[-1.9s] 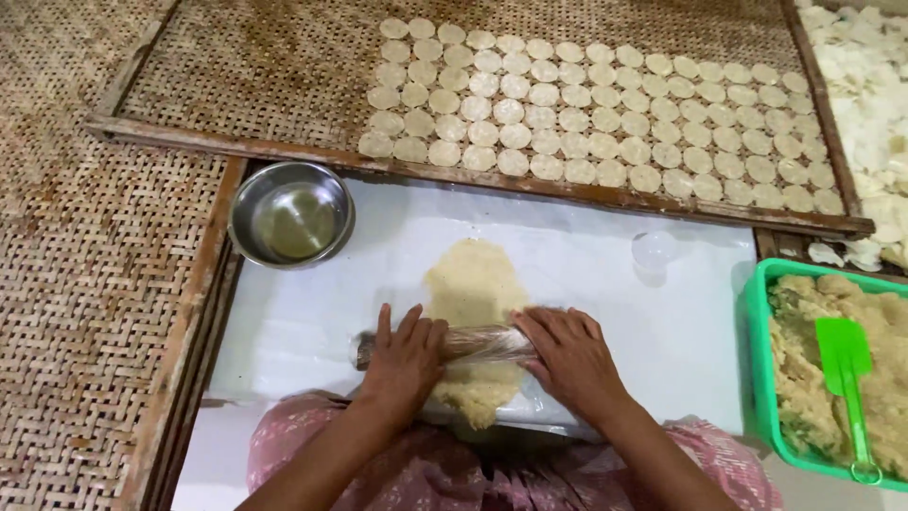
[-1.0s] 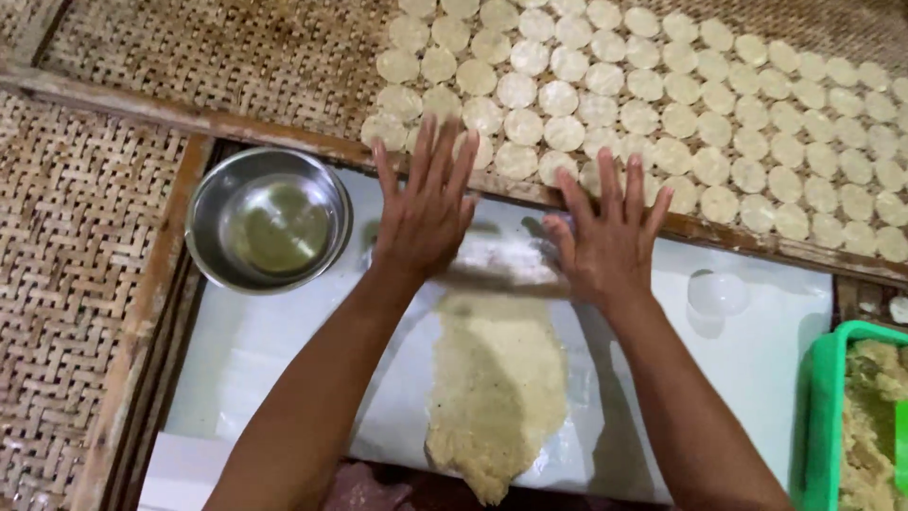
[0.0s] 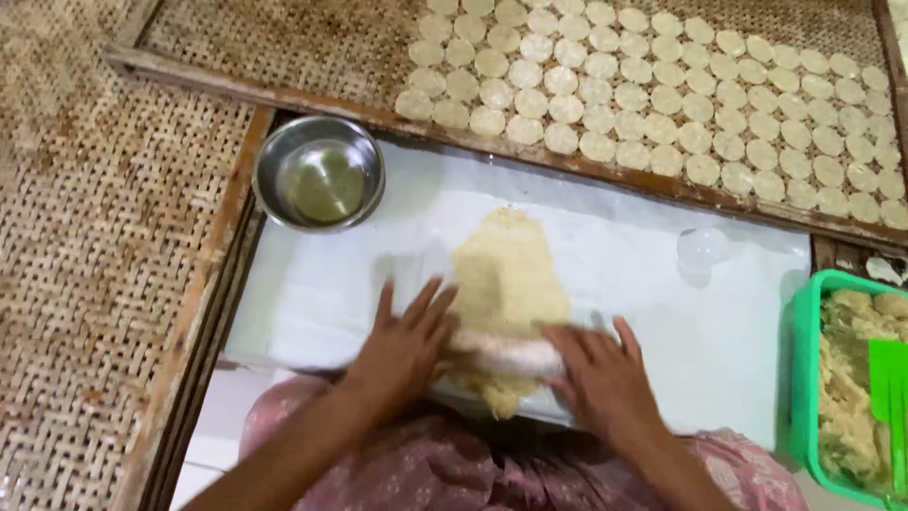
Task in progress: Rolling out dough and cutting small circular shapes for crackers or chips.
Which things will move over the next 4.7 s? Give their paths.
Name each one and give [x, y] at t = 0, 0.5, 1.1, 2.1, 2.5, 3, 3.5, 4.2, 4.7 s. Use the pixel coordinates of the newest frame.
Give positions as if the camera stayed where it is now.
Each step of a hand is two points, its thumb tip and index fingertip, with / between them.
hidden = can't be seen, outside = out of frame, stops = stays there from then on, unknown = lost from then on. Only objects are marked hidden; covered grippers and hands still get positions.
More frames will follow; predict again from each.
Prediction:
plastic-wrapped wooden rolling pin: [499, 355] [495, 266] [502, 305] [508, 243] [501, 210] [495, 280] [495, 294] [494, 296] [508, 266]
left hand: [445, 369]/[450, 315] [463, 238]/[454, 190] [466, 287]/[458, 250] [490, 228]/[476, 170] [482, 165]/[477, 120] [467, 291]/[451, 247] [439, 317]/[453, 268] [441, 319]/[453, 277] [481, 284]/[466, 236]
right hand: [546, 378]/[545, 323] [540, 239]/[543, 209] [532, 296]/[541, 254] [539, 228]/[543, 190] [535, 177]/[542, 142] [531, 285]/[538, 246] [496, 223]/[498, 217] [510, 293]/[526, 273] [530, 280]/[538, 240]

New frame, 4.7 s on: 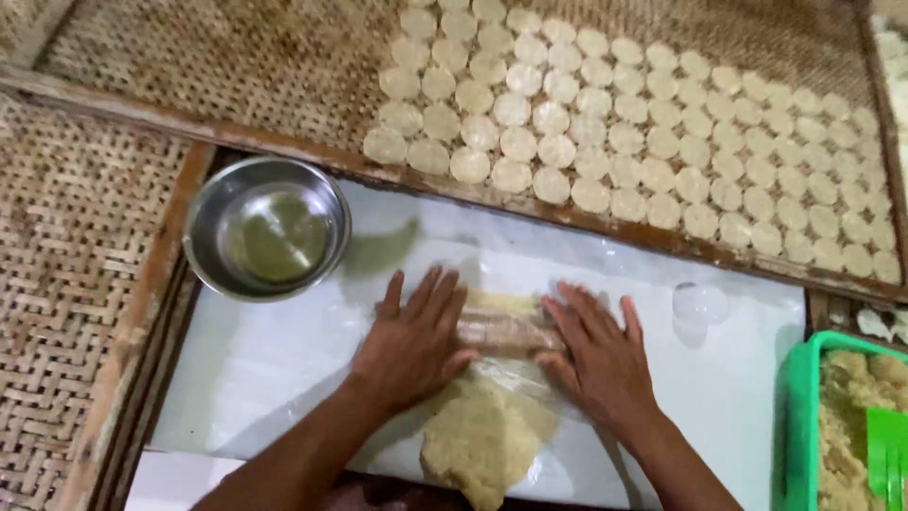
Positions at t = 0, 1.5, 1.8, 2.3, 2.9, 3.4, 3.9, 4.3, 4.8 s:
plastic-wrapped wooden rolling pin: [508, 335] [494, 323] [493, 282] [490, 314] [486, 349] [474, 371] [471, 398] [472, 433] [479, 326]
left hand: [476, 359]/[456, 293] [457, 352]/[440, 292] [462, 235]/[456, 179] [457, 329]/[438, 271] [475, 310]/[465, 253] [461, 350]/[443, 307] [452, 388]/[431, 337] [454, 438]/[436, 376] [463, 262]/[450, 212]
right hand: [535, 355]/[544, 300] [535, 345]/[549, 290] [542, 236]/[546, 190] [529, 329]/[540, 282] [531, 326]/[532, 285] [528, 360]/[530, 313] [522, 399]/[535, 344] [519, 445]/[541, 389] [524, 274]/[535, 233]

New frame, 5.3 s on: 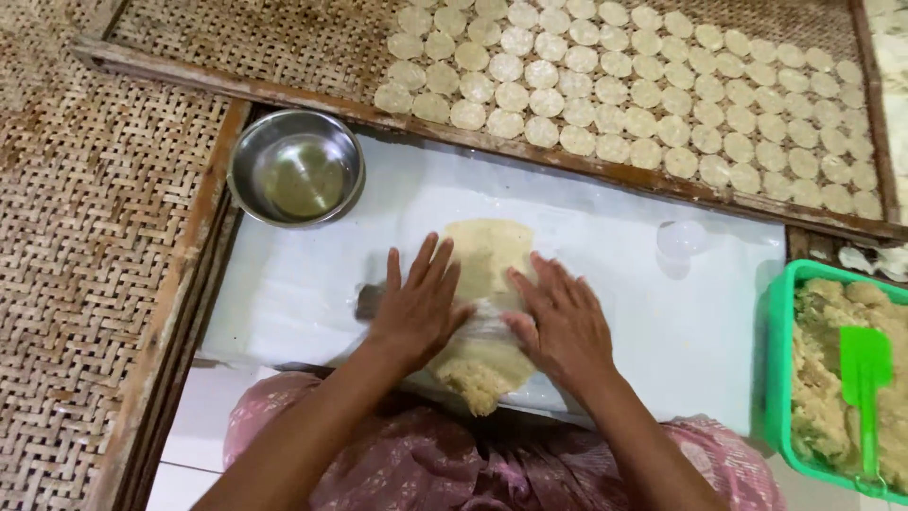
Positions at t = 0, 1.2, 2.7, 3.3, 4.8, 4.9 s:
plastic-wrapped wooden rolling pin: [480, 317] [494, 208] [492, 294] [583, 201] [734, 290] [734, 290]
small translucent round plastic cutter: [681, 238] [681, 238] [681, 238] [681, 238] [663, 251] [657, 251]
left hand: [476, 308]/[454, 268] [478, 152]/[473, 104] [473, 318]/[462, 274] [557, 277]/[530, 239] [326, 163]/[329, 139] [325, 158]/[329, 132]
right hand: [506, 317]/[512, 273] [522, 163]/[526, 127] [532, 323]/[525, 279] [530, 252]/[650, 197] [665, 269]/[661, 228] [654, 271]/[649, 230]

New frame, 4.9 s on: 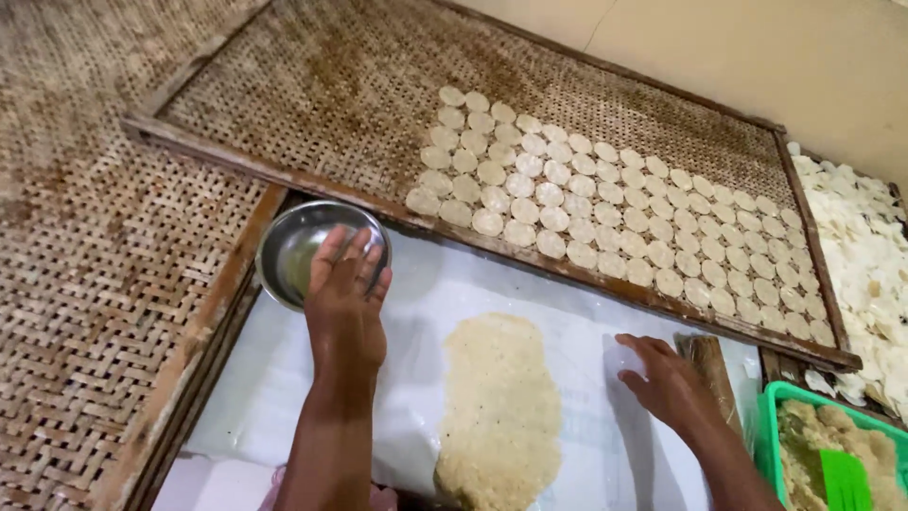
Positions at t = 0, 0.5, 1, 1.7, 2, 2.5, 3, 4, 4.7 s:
small translucent round plastic cutter: [627, 358] [510, 337] [480, 335] [481, 332] [483, 334] [477, 336] [478, 331] [514, 337] [508, 335]
left hand: [348, 256]/[348, 228] [362, 247]/[361, 221] [365, 246]/[359, 220] [386, 260]/[378, 228] [385, 258]/[378, 229] [382, 256]/[375, 226] [389, 257]/[382, 225] [389, 252]/[381, 223] [396, 257]/[388, 228]
right hand: [629, 379]/[622, 338] [513, 359]/[490, 319] [480, 347]/[458, 318] [474, 354]/[470, 313] [469, 352]/[475, 302] [475, 351]/[456, 318] [467, 352]/[466, 313] [523, 351]/[504, 317] [510, 350]/[495, 314]

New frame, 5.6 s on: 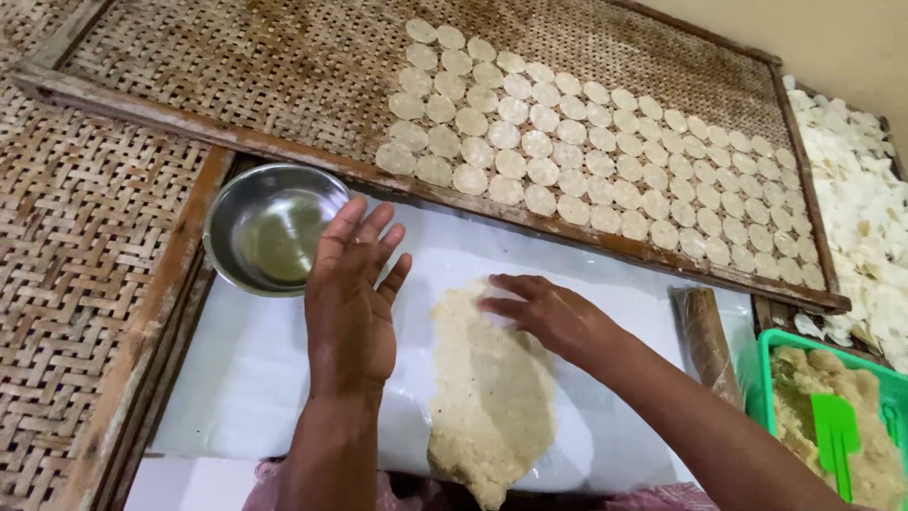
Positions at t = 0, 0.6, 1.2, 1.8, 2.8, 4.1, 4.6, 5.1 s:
small translucent round plastic cutter: [499, 307] [507, 300] [457, 350] [449, 351] [453, 350] [497, 344] stops
left hand: [371, 242]/[358, 200] [372, 237]/[362, 199] [373, 239]/[364, 202] [373, 241]/[365, 205] [381, 249]/[372, 206] [381, 238]/[371, 197] [385, 248]/[375, 204] [390, 253]/[382, 211]
right hand: [510, 325]/[478, 305] [506, 321]/[504, 276] [470, 372]/[448, 332] [456, 381]/[439, 334] [450, 375]/[455, 323] [511, 368]/[492, 325] [507, 371]/[492, 324] [494, 375]/[500, 307]

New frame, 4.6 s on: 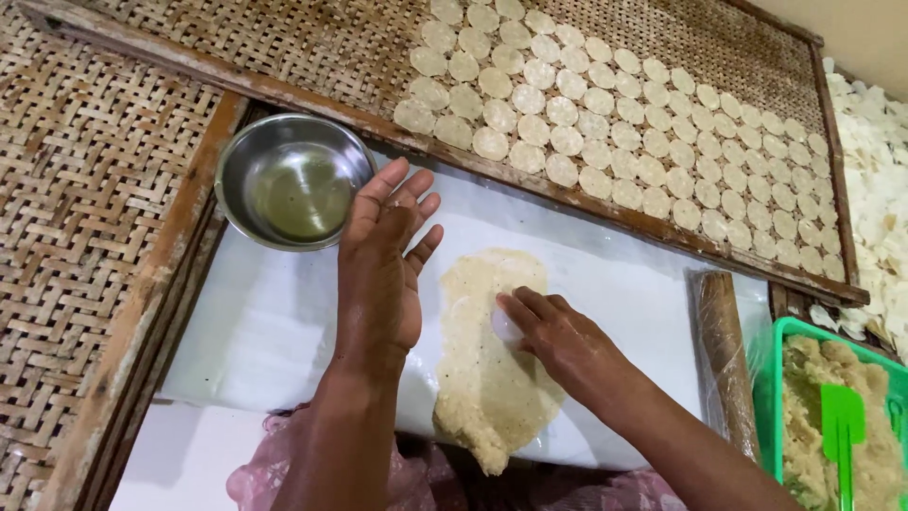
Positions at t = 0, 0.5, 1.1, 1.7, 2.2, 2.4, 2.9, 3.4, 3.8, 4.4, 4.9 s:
small translucent round plastic cutter: [509, 321] [511, 324] [506, 319] [618, 308] [623, 309] [616, 313] [489, 358] [456, 361] [454, 360] [458, 365] [462, 362]
left hand: [409, 211]/[399, 165] [413, 217]/[405, 173] [415, 210]/[405, 172] [409, 205]/[403, 167] [398, 204]/[395, 164] [391, 200]/[391, 161] [393, 206]/[394, 162] [391, 210]/[397, 168] [401, 210]/[405, 169] [411, 217]/[414, 176] [409, 214]/[411, 172]
right hand: [520, 348]/[507, 299] [507, 351]/[516, 282] [497, 341]/[509, 296] [626, 338]/[618, 281] [630, 338]/[621, 283] [624, 342]/[614, 284] [500, 391]/[480, 330] [471, 389]/[447, 338] [457, 390]/[459, 329] [453, 397]/[463, 325] [476, 384]/[451, 343]

